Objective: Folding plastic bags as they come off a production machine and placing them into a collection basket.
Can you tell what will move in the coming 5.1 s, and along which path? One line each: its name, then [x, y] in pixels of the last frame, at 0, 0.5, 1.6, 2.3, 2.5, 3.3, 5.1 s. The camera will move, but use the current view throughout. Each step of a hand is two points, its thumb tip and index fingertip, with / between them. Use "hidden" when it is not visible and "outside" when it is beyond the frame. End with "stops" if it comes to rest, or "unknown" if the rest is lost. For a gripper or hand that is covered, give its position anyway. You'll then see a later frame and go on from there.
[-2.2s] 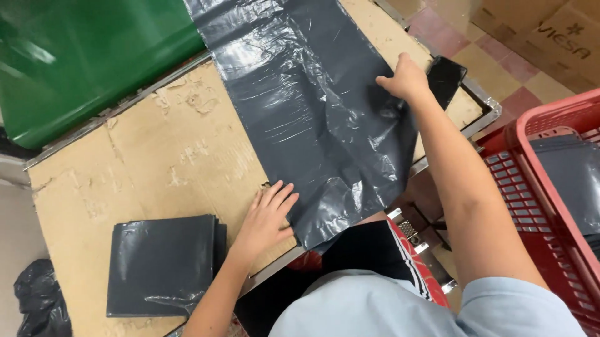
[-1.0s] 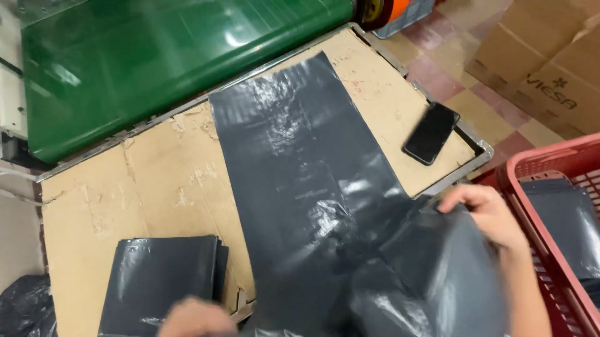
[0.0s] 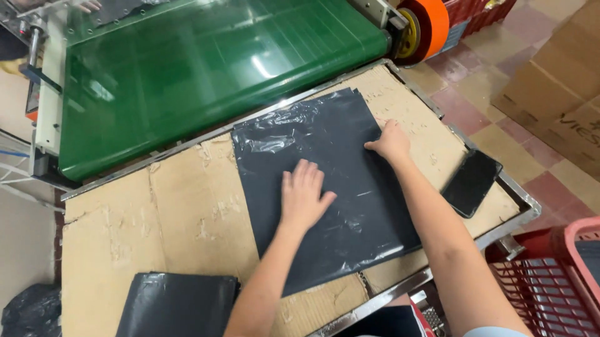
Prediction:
dark gray plastic bag: [323, 187] [321, 183] [344, 216] [390, 221] [395, 216] [173, 319] outside
dark gray plastic bag: [178, 307] [178, 307] [178, 307] [178, 307] [178, 307] [203, 307] outside
left hand: [329, 193]/[316, 175] [308, 172]/[313, 165] [316, 298]/[304, 294] [349, 210]/[335, 213] [354, 202]/[334, 194] [107, 336]/outside unknown
right hand: [366, 146]/[387, 132] [343, 115]/[347, 109] [335, 299]/[323, 256] [433, 235]/[416, 242] [433, 232]/[418, 236] [226, 302]/[226, 284] outside

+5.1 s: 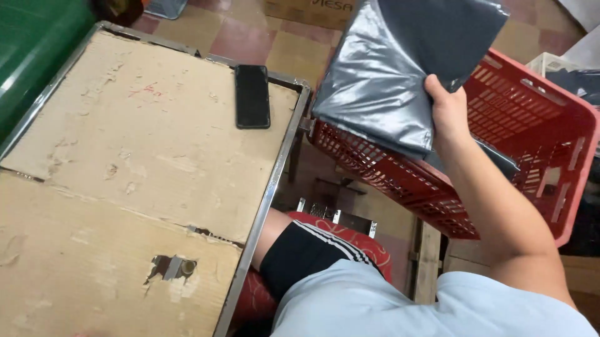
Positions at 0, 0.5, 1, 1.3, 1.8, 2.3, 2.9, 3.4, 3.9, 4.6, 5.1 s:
dark gray plastic bag: [408, 66] [384, 116] [380, 113] [375, 124] hidden hidden hidden hidden hidden hidden hidden
right hand: [419, 75]/[425, 75] [397, 138]/[403, 142] [405, 131]/[419, 146] [351, 80]/[354, 76] [133, 235]/[118, 213] [140, 227]/[127, 214] [139, 237]/[127, 221] [137, 238]/[127, 221] [137, 239]/[124, 224] [34, 144]/[33, 158] [8, 117]/[13, 134]

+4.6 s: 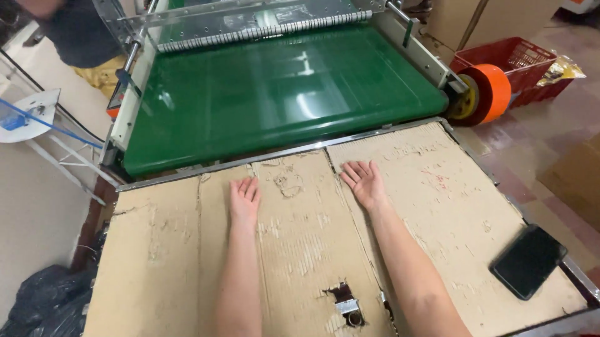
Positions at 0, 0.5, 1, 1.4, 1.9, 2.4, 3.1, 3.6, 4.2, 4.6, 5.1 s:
dark gray plastic bag: hidden [222, 72] [223, 116] [226, 191] outside [250, 266] [250, 269] [253, 261] [259, 305] [252, 302] [254, 300]
dark gray plastic bag: hidden [334, 51] [358, 82] [388, 174] stops
left hand: [232, 180]/[242, 181] [226, 156]/[240, 158] [220, 164]/[229, 173] [207, 286]/[213, 280] outside [182, 335]/outside [283, 280]/[268, 255] [280, 265]/[275, 248] [141, 274]/[178, 270] [225, 269]/[204, 255] outside/[197, 325]
right hand: [371, 159]/[359, 163] [368, 135]/[355, 141] [366, 138]/[364, 146] [374, 305]/[374, 298] outside [309, 248]/[318, 236] [299, 218]/[318, 193] [277, 179]/[286, 172] [346, 291]/[339, 295] [270, 280]/[265, 264] [283, 274]/[297, 237]

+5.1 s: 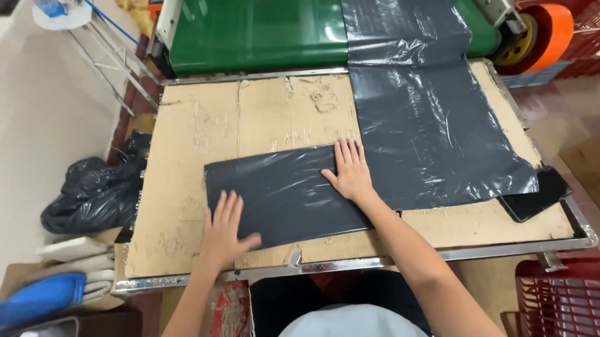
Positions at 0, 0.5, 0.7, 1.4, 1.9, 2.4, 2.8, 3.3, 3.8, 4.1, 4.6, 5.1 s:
dark gray plastic bag: [286, 195] [289, 213] [304, 202] [238, 207] [244, 201] stops
dark gray plastic bag: [427, 103] [427, 103] [427, 103] [430, 109] [433, 97] [451, 76] [420, 202] [376, 137] [385, 143] [384, 141] [388, 139] [397, 160]
left hand: [262, 238]/[243, 199] [293, 259]/[288, 261] [249, 206]/[253, 214] [328, 205]/[318, 170] [411, 213]/[404, 175] [398, 186]/[390, 172] [256, 198]/[258, 192] [299, 122]/[308, 134] [335, 152]/[321, 136] [334, 152]/[329, 138] [355, 165]/[355, 145] [369, 158]/[374, 147]
right hand: [319, 172]/[334, 143] [299, 276]/[283, 257] [334, 237]/[329, 238] [478, 148]/[505, 135] [491, 143]/[508, 145] [553, 89]/[549, 82] [568, 276]/[563, 275] [459, 100]/[462, 101] [452, 100]/[456, 104] [445, 95]/[464, 95] [439, 78]/[444, 75] [467, 146]/[466, 141]

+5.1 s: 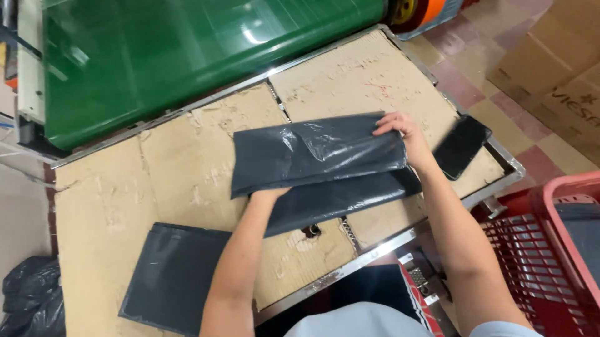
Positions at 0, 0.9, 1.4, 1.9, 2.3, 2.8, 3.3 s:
dark gray plastic bag: [323, 168] [326, 171] [358, 201] [382, 179] [387, 184] [226, 249] [189, 275]
left hand: [296, 176]/[298, 161] [290, 237]/[284, 211] [369, 220]/[364, 221] [347, 163]/[331, 172] [353, 169]/[345, 165] [156, 281]/[141, 284] [140, 262]/[128, 266]
right hand: [378, 137]/[376, 133] [330, 220]/[322, 187] [372, 260]/[352, 246] [413, 197]/[399, 203] [403, 204]/[401, 204] [280, 257]/[279, 231] [224, 278]/[229, 256]

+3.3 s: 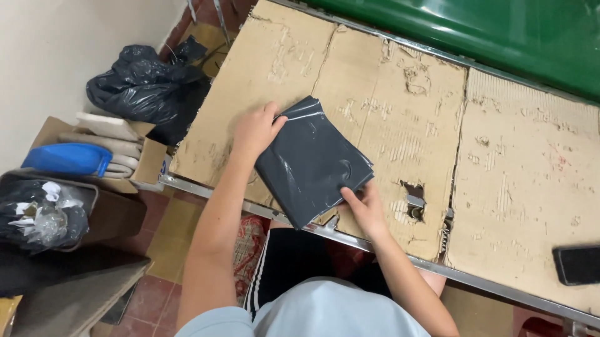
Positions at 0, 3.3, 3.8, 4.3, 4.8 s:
dark gray plastic bag: [312, 161] outside outside outside outside
right hand: [342, 187]/[351, 175] outside outside outside outside

